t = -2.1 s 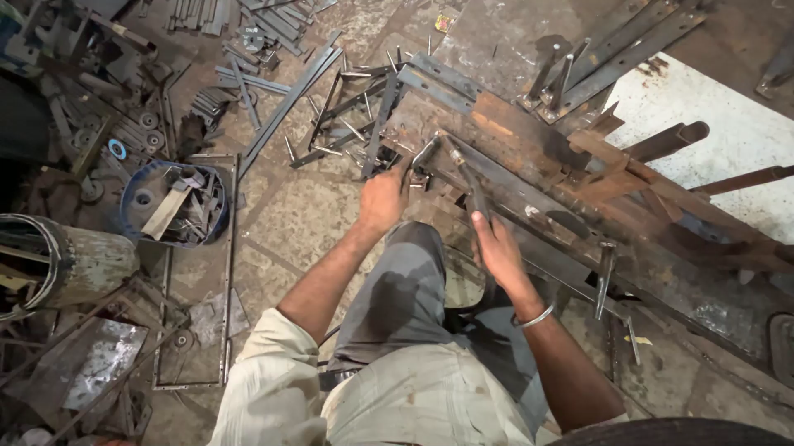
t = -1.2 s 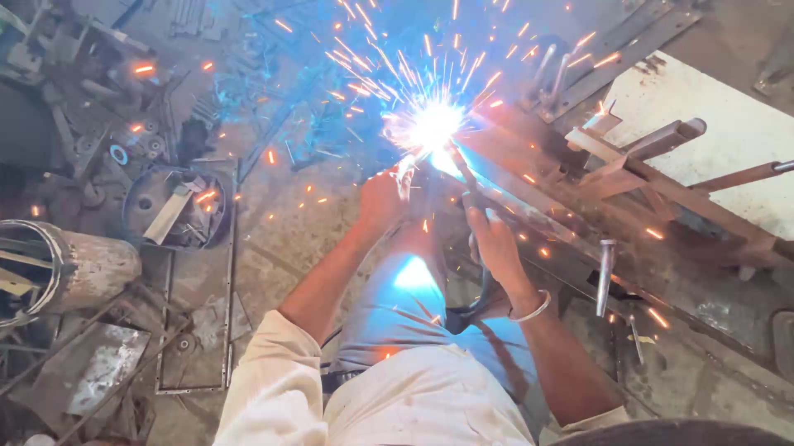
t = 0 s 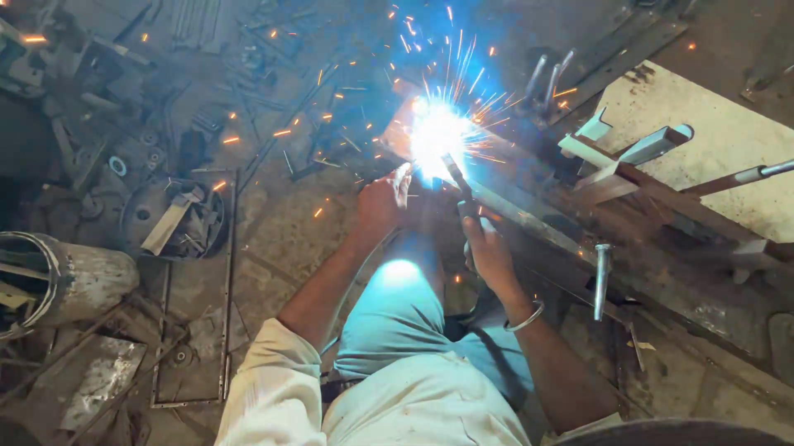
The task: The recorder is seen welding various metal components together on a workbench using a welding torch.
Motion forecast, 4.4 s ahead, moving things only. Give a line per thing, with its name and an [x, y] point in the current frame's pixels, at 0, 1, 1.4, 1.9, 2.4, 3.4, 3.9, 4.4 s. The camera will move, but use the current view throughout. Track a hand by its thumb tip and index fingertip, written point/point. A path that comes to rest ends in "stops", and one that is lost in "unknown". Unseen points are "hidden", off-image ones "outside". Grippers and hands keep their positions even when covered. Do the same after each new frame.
welding torch: [468, 208] [469, 211] [469, 212] [466, 211] [467, 211] [512, 244] [501, 265] [497, 263]
flat steel bar with two end pins: [519, 206] [520, 204] [520, 203] [518, 202] [521, 202] [499, 180] [453, 190] [232, 209]
left hand: [407, 178]/[405, 166] [408, 175]/[407, 161] [407, 176]/[405, 161] [406, 173]/[401, 167] [410, 164]/[408, 155] [438, 115]/[429, 112] [372, 110]/[370, 142] [168, 190]/[157, 211]
right hand: [468, 220]/[464, 237] [467, 222]/[465, 239] [466, 223]/[459, 231] [466, 222]/[463, 234] [464, 221]/[460, 230] [504, 270]/[498, 256] [497, 282]/[491, 277] [491, 276]/[486, 276]

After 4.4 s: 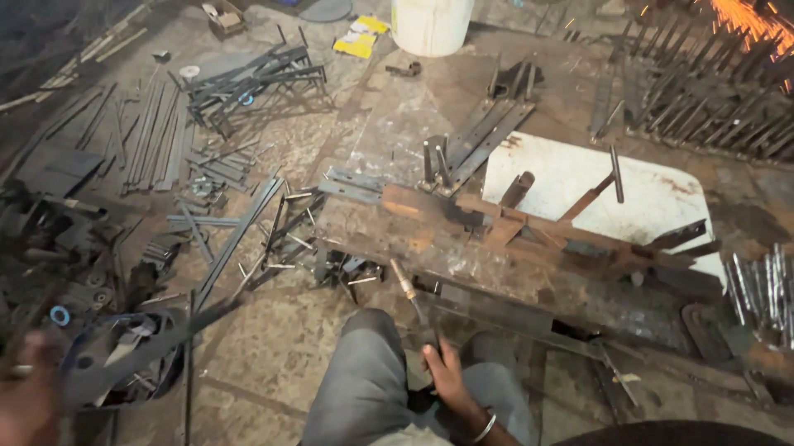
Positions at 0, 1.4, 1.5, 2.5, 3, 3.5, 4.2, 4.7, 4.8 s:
welding torch: [429, 332] [528, 325] [549, 345] [546, 350] [541, 352] [537, 351] [540, 360] [543, 373] [545, 371]
flat steel bar with two end pins: [470, 133] [470, 133] [470, 133] [470, 133] [462, 144] [453, 140] [435, 153] stops
flat steel bar with two end pins: [491, 141] [491, 141] [491, 141] [491, 141] [491, 141] [481, 148] [472, 153] stops
left hand: [72, 348]/[60, 376] [364, 179]/[363, 172] [398, 167]/[391, 160] [395, 149]/[388, 156] [431, 158]/[427, 153] [435, 164]/[424, 166] [401, 159]/[378, 151] [379, 109]/[388, 120] [373, 83]/[382, 99]
right hand: [426, 346]/[423, 348] [534, 346]/[502, 339] [559, 357]/[522, 348] [557, 364]/[522, 361] [547, 367]/[517, 365] [544, 369]/[513, 366] [550, 374]/[514, 371] [550, 387]/[513, 384] [552, 389]/[512, 388]

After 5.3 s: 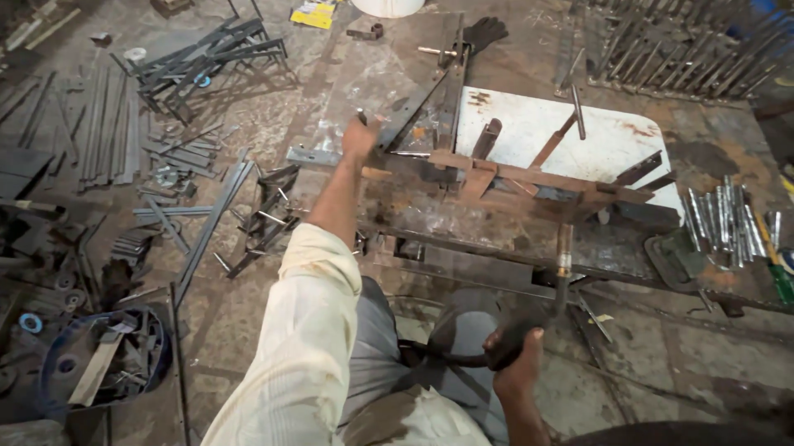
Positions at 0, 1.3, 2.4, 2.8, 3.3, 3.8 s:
welding torch: [536, 317] [498, 316] [493, 306] [495, 303] [484, 308] [498, 315]
flat steel bar with two end pins: [408, 111] [274, 230] [391, 223] stops
grey steel strips with holes: [315, 157] [315, 157] [315, 157] [300, 141] [279, 108] [392, 97]
left hand: [380, 116]/[362, 117] [120, 156]/[132, 182] [301, 162]/[296, 171] [263, 138]/[266, 140] [216, 114]/[222, 118] [346, 106]/[341, 113]
right hand: [545, 331]/[509, 332] [510, 326]/[484, 320] [503, 320]/[478, 322] [503, 321]/[474, 328] [494, 316]/[469, 325] [493, 323]/[472, 328]

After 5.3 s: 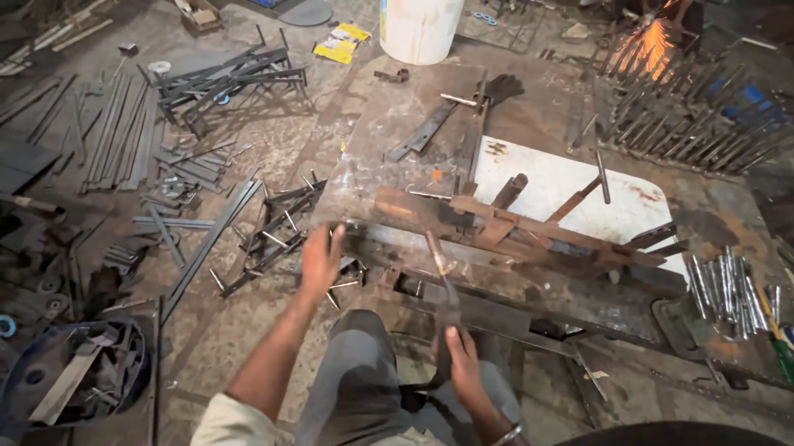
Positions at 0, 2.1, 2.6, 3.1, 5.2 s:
welding torch: [449, 316] [416, 289] [409, 286] [420, 293] [408, 288]
right hand: [454, 331]/[443, 328] [423, 294]/[422, 315] [413, 288]/[414, 304] [426, 301]/[420, 317] [408, 296]/[411, 308]

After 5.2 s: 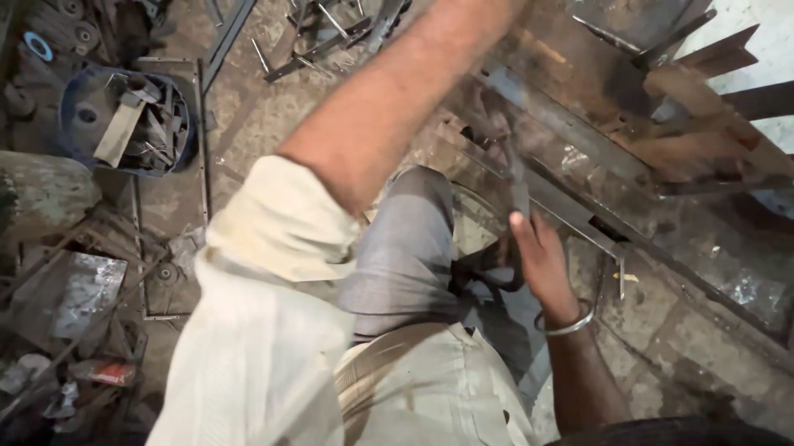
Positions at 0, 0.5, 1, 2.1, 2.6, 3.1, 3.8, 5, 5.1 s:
welding torch: [519, 198] [495, 177] [496, 177] [505, 187] [518, 200] [523, 218] [504, 224] [600, 367] [604, 373]
flat steel bar with two end pins: hidden hidden hidden hidden hidden hidden [552, 169] [596, 182] [596, 182]
right hand: [517, 214]/[507, 222] [491, 194]/[509, 191] [491, 197]/[505, 198] [498, 205]/[510, 201] [515, 220]/[518, 216] [521, 237]/[521, 229] [502, 246]/[495, 247] [601, 385]/[554, 347] [601, 388]/[556, 350]

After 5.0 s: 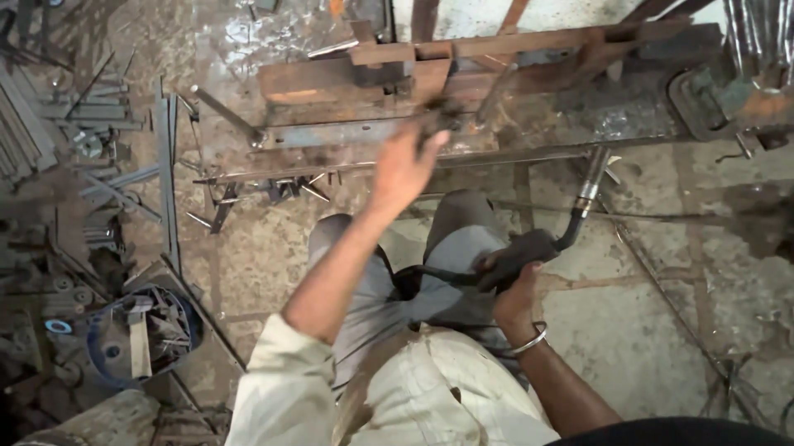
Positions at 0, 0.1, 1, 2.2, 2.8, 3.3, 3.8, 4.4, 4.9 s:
welding torch: [536, 248] [547, 249] [510, 221] [492, 205] [402, 191] [356, 196] [332, 198] [311, 190] [318, 196]
flat steel bar with two end pins: [366, 131] [366, 131] [204, 219] [397, 81] [378, 128] [353, 134] [367, 133] stops
left hand: [442, 135]/[429, 114] [491, 123]/[474, 91] [170, 264]/[166, 278] [252, 54]/[255, 62] [265, 198]/[253, 187] [251, 221]/[234, 208] [258, 215]/[248, 202] [263, 219]/[260, 218] [254, 212]/[244, 202]
right hand: [544, 262]/[494, 262] [552, 263]/[501, 263] [523, 221]/[487, 232] [495, 211]/[472, 219] [409, 213]/[402, 219] [367, 211]/[369, 221] [337, 208]/[345, 220] [325, 206]/[333, 215] [325, 207]/[336, 217]

